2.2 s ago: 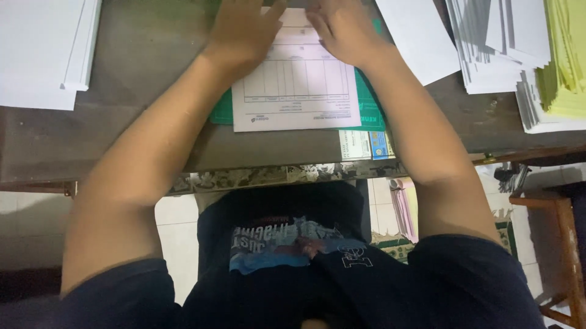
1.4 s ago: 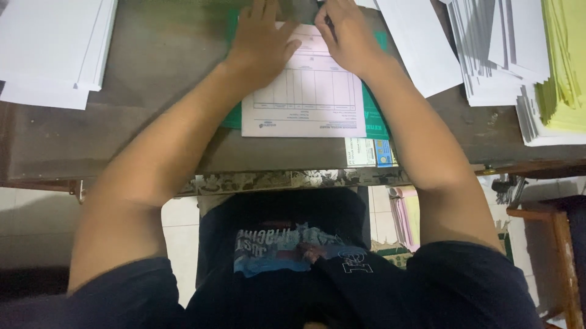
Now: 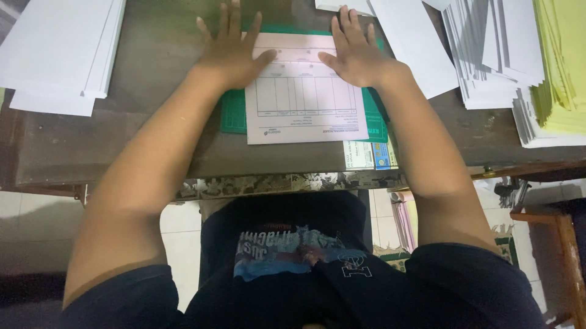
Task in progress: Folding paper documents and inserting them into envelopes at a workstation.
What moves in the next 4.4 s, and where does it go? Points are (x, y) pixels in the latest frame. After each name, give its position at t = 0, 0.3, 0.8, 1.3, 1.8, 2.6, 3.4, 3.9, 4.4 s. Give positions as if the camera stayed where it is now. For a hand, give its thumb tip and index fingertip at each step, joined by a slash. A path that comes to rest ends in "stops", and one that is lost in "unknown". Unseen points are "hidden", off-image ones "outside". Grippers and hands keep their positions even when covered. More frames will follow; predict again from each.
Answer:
pink printed form: (304, 87) (304, 87) (303, 14) (292, 15) (286, 40) (287, 48) (285, 44) (288, 45) (289, 48)
left hand: (277, 50)/(258, 13) (277, 67)/(266, 32) (227, 12)/(243, 5) unknown
right hand: (320, 53)/(335, 18) (326, 66)/(333, 39) (370, 10)/(367, 11) (358, 42)/(348, 26) (328, 45)/(328, 41) (354, 29)/(335, 36) (308, 46)/(312, 25) (315, 47)/(317, 31) (316, 51)/(315, 33)

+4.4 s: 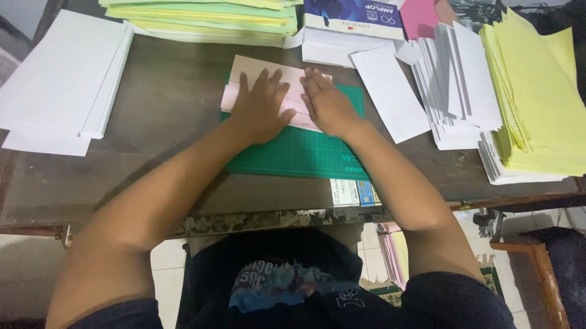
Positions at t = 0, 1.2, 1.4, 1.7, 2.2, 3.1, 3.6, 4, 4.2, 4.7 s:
pink printed form: (279, 93) (282, 91) (282, 87) (287, 78) (297, 89) (293, 106) (297, 116) (298, 116) (296, 119) (296, 121)
left hand: (294, 111)/(288, 87) (267, 117)/(263, 54) (246, 101)/(261, 55) (255, 65)/(246, 73) (255, 80)/(220, 41) (287, 124)/(292, 82) (282, 110)/(290, 89) (281, 108)/(290, 93) (287, 111)/(285, 96) (284, 109)/(283, 95)
right hand: (303, 97)/(303, 81) (303, 122)/(298, 89) (310, 106)/(304, 77) (319, 93)/(321, 75) (333, 81)/(338, 64) (330, 124)/(323, 107) (322, 108)/(322, 104) (318, 102)/(318, 110) (312, 104)/(322, 112) (314, 109)/(325, 114)

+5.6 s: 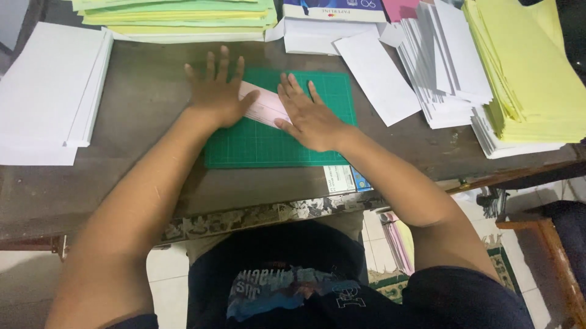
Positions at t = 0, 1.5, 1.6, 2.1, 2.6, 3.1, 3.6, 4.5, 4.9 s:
pink printed form: (267, 107) (281, 116) (281, 116) (278, 55) (266, 57) (346, 55) (288, 58) (317, 46) (296, 75)
white envelope: (376, 78) (376, 78) (376, 78) (376, 78) (376, 78) (400, 87) (318, 89) (265, 113) (269, 112)
left hand: (260, 91)/(242, 57) (266, 119)/(249, 93) (262, 120)/(248, 88) (244, 52)/(206, 31) (269, 72)/(271, 74) (283, 95)/(279, 81) (251, 80)/(256, 65) (283, 121)/(291, 106) (285, 120)/(287, 112)
right hand: (276, 121)/(278, 85) (296, 146)/(309, 111) (299, 145)/(308, 109) (304, 94)/(300, 77) (292, 93)/(295, 85) (351, 69)/(366, 53) (318, 89)/(322, 81) (310, 78)/(316, 60) (303, 100)/(301, 79)

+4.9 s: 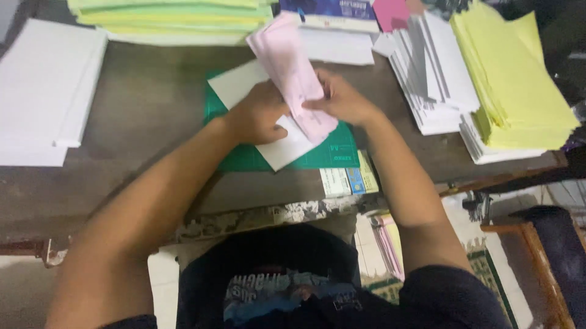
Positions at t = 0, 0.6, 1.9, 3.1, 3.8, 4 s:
pink printed form: (293, 78) (295, 70) (297, 92) (298, 96) hidden hidden
white envelope: (266, 114) (261, 100) (268, 108) (265, 100) (281, 80) (286, 77)
left hand: (281, 122)/(283, 114) (270, 111)/(272, 103) (276, 114)/(283, 105) (254, 73)/(227, 53) (277, 80)/(234, 34) (283, 82)/(238, 29)
right hand: (299, 103)/(298, 82) (306, 104)/(307, 80) (296, 89)/(313, 91) (298, 82)/(304, 72) (301, 71)/(305, 56) (295, 77)/(297, 71)

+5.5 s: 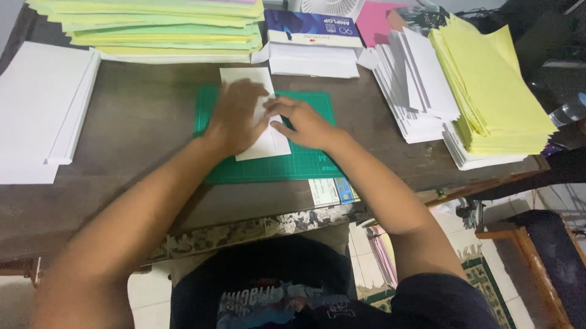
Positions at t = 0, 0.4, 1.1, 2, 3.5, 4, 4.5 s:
white envelope: (255, 113) (262, 119) (259, 121) (256, 118) (413, 71) (428, 69) (428, 69)
left hand: (265, 117)/(266, 94) (296, 164)/(303, 130) (275, 130)/(273, 105) (245, 101)/(243, 84) (269, 109)/(269, 114) (269, 114)/(273, 122) (269, 118)/(275, 122)
right hand: (272, 119)/(267, 117) (285, 119)/(287, 114) (280, 114)/(274, 105) (277, 107)/(269, 98) (409, 56)/(419, 44) (325, 68)/(315, 63) (317, 64)/(317, 50)

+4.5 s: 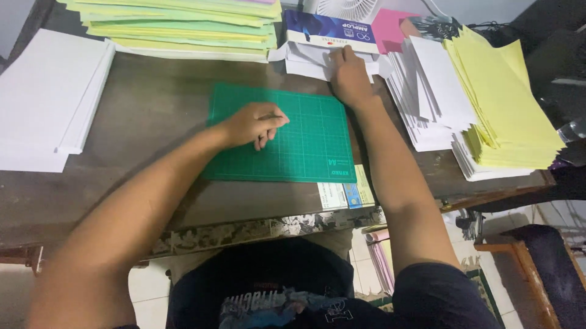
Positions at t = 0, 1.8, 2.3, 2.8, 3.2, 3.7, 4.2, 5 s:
white envelope: (325, 58) (290, 120) (289, 122) (294, 119) (300, 123) (314, 117) (330, 113) (330, 115)
pink printed sheet: hidden outside outside outside outside (179, 60) (113, 25) outside
right hand: (330, 70)/(331, 56) (283, 108)/(284, 98) (282, 110)/(283, 99) (285, 111)/(288, 102) (290, 109)/(294, 101) (305, 101)/(317, 93) (322, 101)/(341, 94) (318, 101)/(338, 97)

